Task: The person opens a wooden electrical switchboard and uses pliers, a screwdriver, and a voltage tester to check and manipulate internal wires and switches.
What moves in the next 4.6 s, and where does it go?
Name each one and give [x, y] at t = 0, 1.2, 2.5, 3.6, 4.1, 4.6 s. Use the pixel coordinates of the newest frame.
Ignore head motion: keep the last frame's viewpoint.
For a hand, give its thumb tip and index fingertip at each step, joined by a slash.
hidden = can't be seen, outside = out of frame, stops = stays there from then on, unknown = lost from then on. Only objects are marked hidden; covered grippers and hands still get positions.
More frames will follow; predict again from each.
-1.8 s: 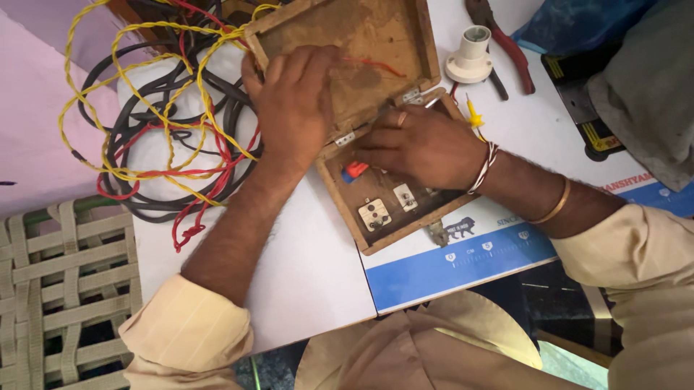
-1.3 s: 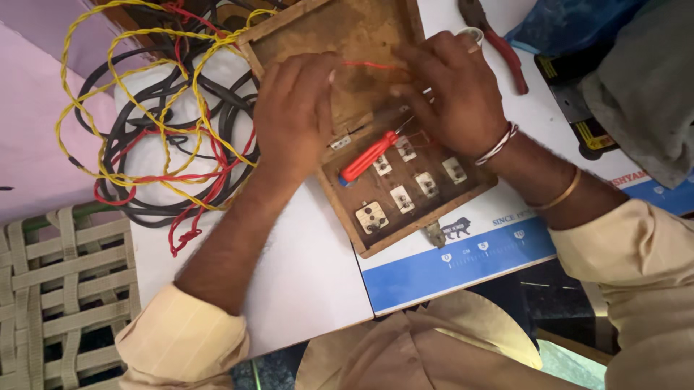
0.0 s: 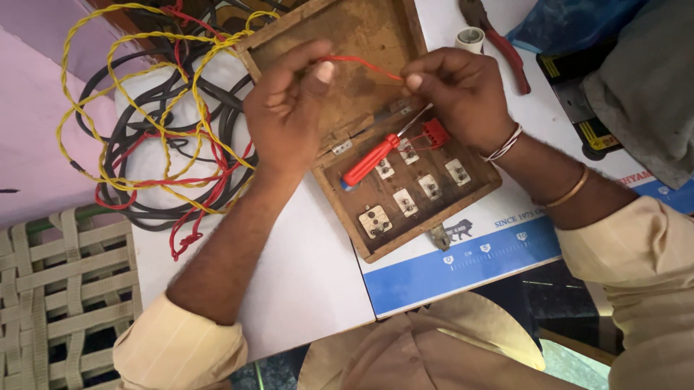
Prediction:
short red wire: [361, 62] [374, 137] hidden hidden hidden hidden
pliers with one red handle: [496, 40] [496, 40] hidden [504, 73] [502, 69] [512, 54]
left hand: [329, 72]/[319, 44] [367, 74]/[370, 63] [392, 90]/[390, 82] [378, 83]/[381, 76] [378, 89]/[381, 85] [368, 71]/[366, 69]
right hand: [414, 80]/[408, 74] [403, 156]/[401, 142] [422, 75]/[424, 55] [497, 28]/[508, 30] [470, 30]/[491, 38] outside/[502, 13]

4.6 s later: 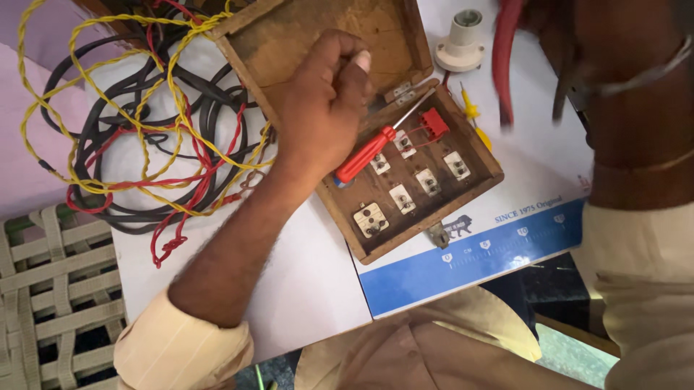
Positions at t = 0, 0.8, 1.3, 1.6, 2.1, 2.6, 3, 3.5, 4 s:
short red wire: hidden hidden hidden hidden hidden [305, 32] [299, 51] [313, 57] [324, 55]
pliers with one red handle: [526, 38] [420, 70] [432, 47] [439, 45] [439, 56] [445, 42] [440, 26] [443, 30] [439, 34]
left hand: [366, 58]/[364, 55] [342, 30]/[345, 23] [366, 60]/[378, 68] [369, 62]/[380, 72] [360, 57]/[378, 61] [334, 16]/[326, 23] [334, 27]/[333, 27] [351, 38]/[351, 42] [359, 44]/[354, 47]
right hand: outside [424, 69]/[401, 72] [421, 61]/[423, 27] [410, 69]/[413, 75] [478, 66]/[460, 114] [464, 72]/[481, 50] [484, 58]/[479, 34] [489, 54]/[488, 53] [489, 49]/[482, 45]

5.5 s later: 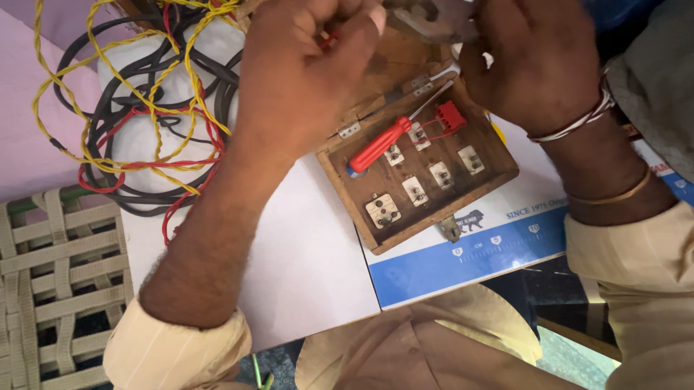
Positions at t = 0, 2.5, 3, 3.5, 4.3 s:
pliers with one red handle: [453, 19] [481, 32] [482, 47] [485, 42] [445, 84]
left hand: [370, 20]/[356, 49] [357, 25]/[343, 32] unknown
right hand: [494, 49]/[492, 37] [564, 63]/[532, 20] [555, 70]/[520, 22] [553, 64]/[525, 21] [466, 104]/[454, 66]

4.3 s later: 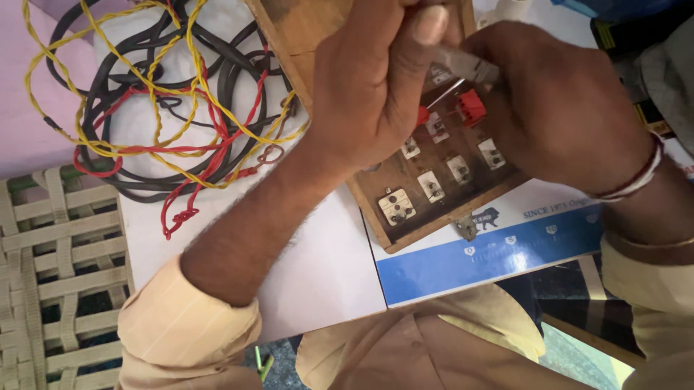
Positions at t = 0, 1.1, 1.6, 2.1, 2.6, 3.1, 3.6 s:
pliers with one red handle: [468, 67] [496, 12] [496, 4] [499, 5] [500, 9] [501, 81] [544, 30]
left hand: [419, 29]/[434, 21] outside/[324, 4] outside/[333, 14] outside/[346, 17] outside/[346, 18] [359, 33]/[399, 1] unknown
right hand: [490, 90]/[480, 47] [521, 72]/[511, 30] [565, 63]/outside [596, 41]/outside [558, 50]/[563, 22] [522, 123]/[510, 132] [550, 92]/[519, 63]

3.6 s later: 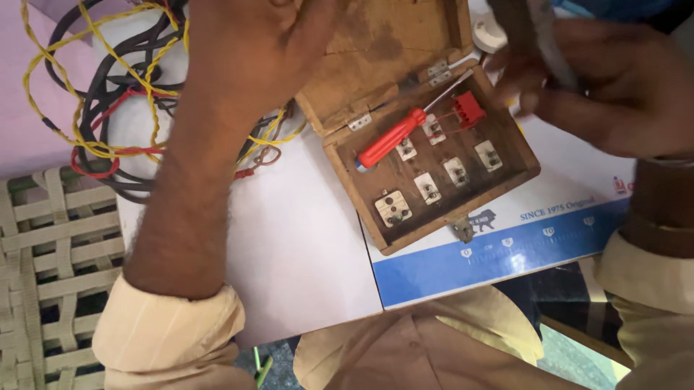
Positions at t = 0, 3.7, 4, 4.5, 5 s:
pliers with one red handle: [537, 38] [512, 16] [517, 20] [508, 42] [532, 50]
right hand: [543, 99]/[513, 70] [618, 46]/outside [598, 49]/[570, 9] [504, 84]/[531, 58] [517, 110]/[507, 100]

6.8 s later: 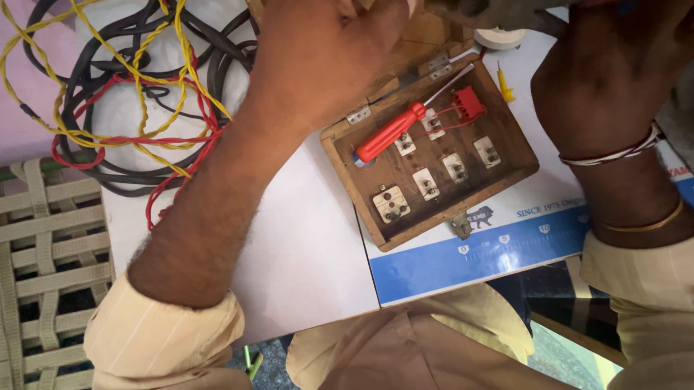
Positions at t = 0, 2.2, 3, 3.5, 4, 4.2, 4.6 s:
pliers with one red handle: [520, 14] [469, 104] [416, 162] [423, 159] stops
left hand: outside/[388, 3] outside [421, 59]/[425, 50] [436, 51]/[432, 47] [438, 78]/[468, 46] [444, 54]/[447, 35] [440, 46]/[437, 38]
right hand: [619, 46]/[589, 5] [497, 129]/[498, 100] [442, 186]/[433, 162] [451, 65]/[466, 34] [483, 52]/[474, 60] [470, 59]/[478, 49] [474, 44]/[485, 26]

